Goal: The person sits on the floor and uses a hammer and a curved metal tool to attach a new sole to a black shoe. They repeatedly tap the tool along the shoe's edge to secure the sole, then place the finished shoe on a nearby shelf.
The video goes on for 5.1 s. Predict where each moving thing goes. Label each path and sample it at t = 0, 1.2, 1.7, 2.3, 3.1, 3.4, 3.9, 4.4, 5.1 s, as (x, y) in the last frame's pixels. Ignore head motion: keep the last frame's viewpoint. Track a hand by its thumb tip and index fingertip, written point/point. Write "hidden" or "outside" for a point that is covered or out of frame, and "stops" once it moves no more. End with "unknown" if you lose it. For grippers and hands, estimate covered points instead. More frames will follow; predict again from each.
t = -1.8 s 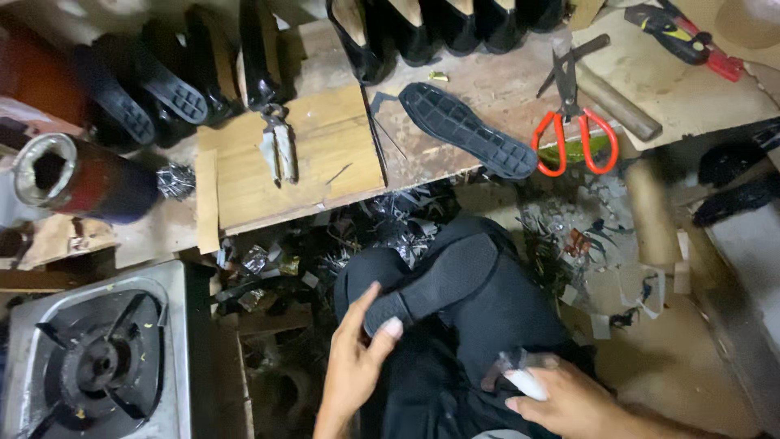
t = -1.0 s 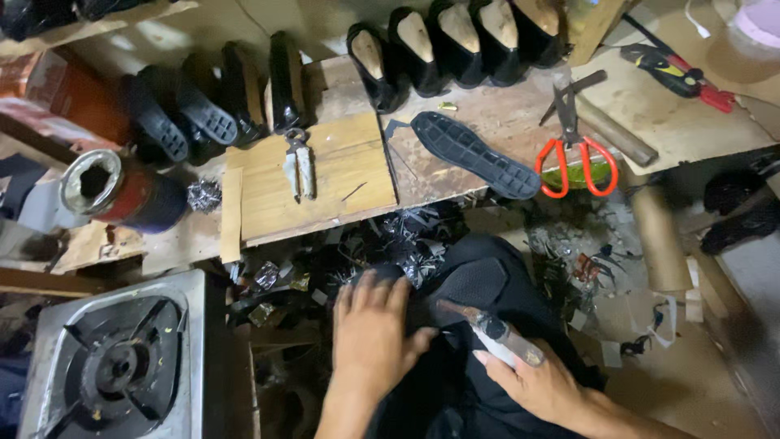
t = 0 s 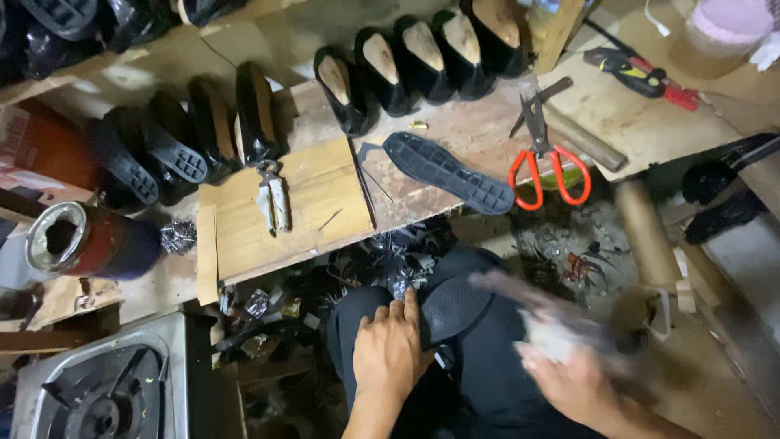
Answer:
black shoe with sole attached: (441, 312) (442, 316) (440, 317) (361, 262) (303, 179) (297, 149) (294, 85) (296, 78) (288, 92)
hammer with white-wrapped handle: (546, 324) (527, 209) (487, 123) (480, 118) stops
left hand: (432, 355)/(406, 288) (429, 360)/(406, 294) (427, 360)/(406, 293) (359, 263)/(348, 241) (326, 196)/(291, 174) (311, 163)/(280, 145) (308, 82)/(272, 66) (312, 70)/(269, 59) (181, 250)/(111, 213)
right hand: (550, 361)/(545, 339) (516, 233)/(531, 202) (499, 143)/(497, 111) (496, 134)/(496, 109) stops

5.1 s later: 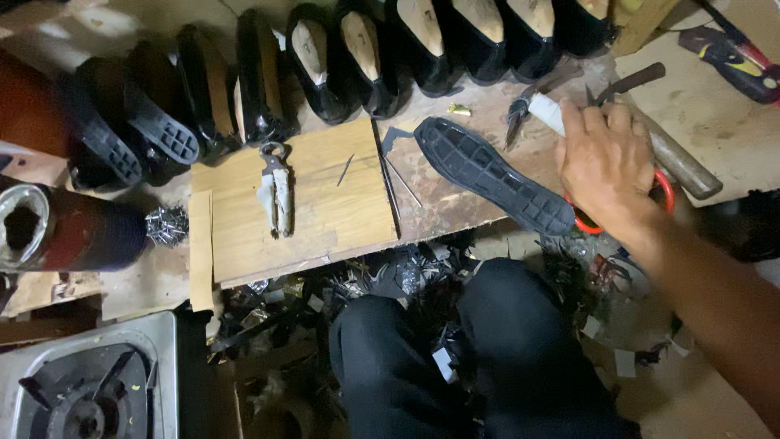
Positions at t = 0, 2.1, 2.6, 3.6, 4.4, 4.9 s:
hammer with white-wrapped handle: (545, 112) (550, 115) (548, 116) (544, 123) (562, 136) (562, 136)
left hand: (156, 324)/(49, 271) (125, 387)/(77, 335) (189, 254)/(164, 214) (355, 212)/(348, 194) (355, 209)/(347, 189) (231, 142)/(202, 115)
right hand: (561, 139)/(568, 106) (564, 148)/(570, 113) (564, 138)/(568, 104) (560, 148)/(562, 106) (446, 323)/(431, 301) (430, 314)/(419, 290)

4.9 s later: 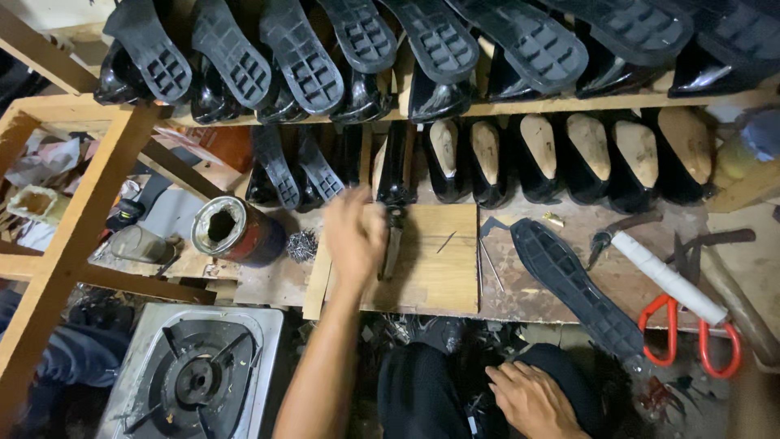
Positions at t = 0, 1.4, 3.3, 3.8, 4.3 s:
black rubber sole: (277, 168) (268, 152) (355, 263) stops
left hand: (382, 208)/(370, 186) (308, 189)/(311, 146) unknown
right hand: (490, 387)/(483, 361) (490, 384)/(486, 365) (481, 388)/(479, 371) (550, 291)/(560, 262) (539, 296)/(550, 272)

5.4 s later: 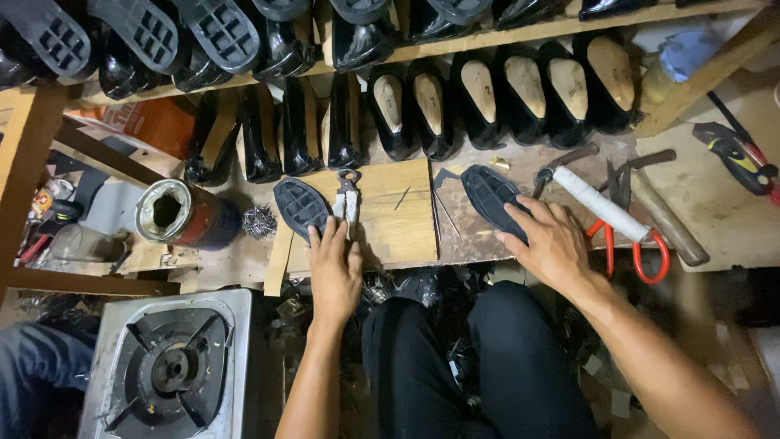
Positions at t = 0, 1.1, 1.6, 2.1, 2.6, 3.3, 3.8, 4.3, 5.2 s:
black rubber sole: (307, 217) (319, 233) stops
black rubber sole: hidden (502, 368) (495, 371) (483, 362) (485, 359) (481, 362) (538, 370) (517, 422) (508, 427)
black shoe with tan underside: (345, 121) (345, 121) (345, 121) (345, 121) (346, 128) (343, 125) (433, 352) (468, 384) (482, 407)
left hand: (353, 247)/(343, 224) (378, 272)/(368, 240) (379, 200)/(368, 172) (327, 111)/(308, 91) (367, 104)/(323, 74) (331, 88)/(327, 78) (430, 333)/(407, 303) (421, 357)/(453, 338) (441, 378)/(467, 349)
right hand: (502, 237)/(510, 207) (490, 354)/(488, 342) (482, 359)/(489, 347) (479, 357)/(485, 347) (484, 358)/(490, 347) (477, 353)/(486, 343) (542, 359)/(538, 346) (522, 420)/(515, 414) (515, 428)/(514, 428)

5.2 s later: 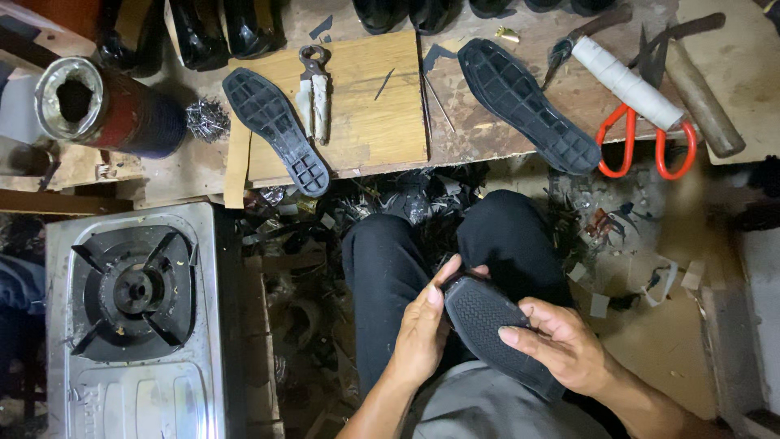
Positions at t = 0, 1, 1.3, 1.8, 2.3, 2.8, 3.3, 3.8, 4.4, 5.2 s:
black rubber sole: (500, 334) (469, 366) (465, 372) (456, 373) (452, 380) (467, 384) (473, 377) (478, 335) (467, 322) (472, 318)
black shoe with tan underside: (475, 317) (467, 340) (465, 344) (455, 345) (458, 351) (472, 353) (474, 350) (466, 307) (462, 286) (465, 281)
left hand: (431, 289)/(460, 259) (428, 334)/(436, 317) (426, 339)/(430, 329) (428, 351)/(429, 333) (413, 360)/(413, 349) (431, 371)/(432, 346) (458, 368)/(444, 340) (452, 342)/(438, 315) (419, 257)/(406, 229) (409, 251)/(418, 226)
right hand: (508, 335)/(506, 335) (477, 374)/(484, 361) (472, 378)/(482, 369) (466, 370)/(478, 368) (486, 389)/(487, 380) (506, 382)/(509, 368) (501, 370)/(507, 359) (514, 332)/(511, 296) (479, 297)/(477, 278) (479, 302)/(482, 278)

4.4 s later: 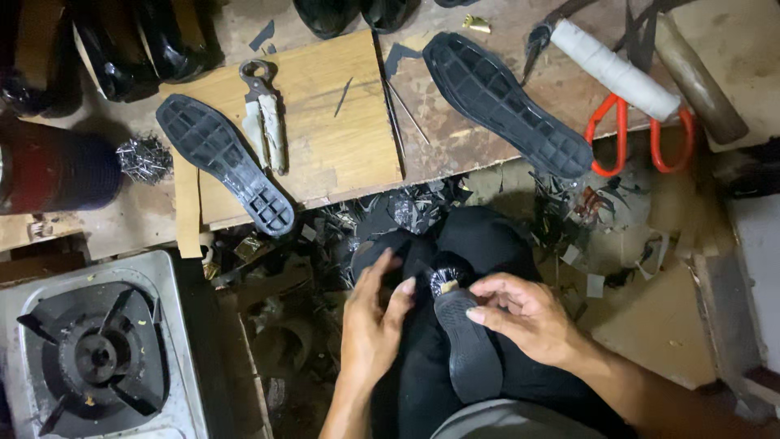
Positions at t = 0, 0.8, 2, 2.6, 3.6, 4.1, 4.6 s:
black rubber sole: (468, 345) (472, 343) (471, 345) (469, 338) (481, 354) (482, 384) (459, 405)
black shoe with tan underside: (458, 305) (460, 301) (459, 300) (458, 304) (467, 316) (465, 352) (456, 385)
left hand: (408, 289)/(391, 260) (397, 282)/(403, 252) (379, 257)/(386, 245) (452, 318)/(424, 269) (475, 339)/(456, 303) (471, 379)/(444, 345) (466, 408)/(440, 396)
right hand: (478, 317)/(473, 295) (478, 325)/(479, 298) (474, 323)/(475, 299) (474, 312)/(477, 289) (496, 334)/(497, 313) (494, 377)/(501, 354) (475, 402)/(490, 379)

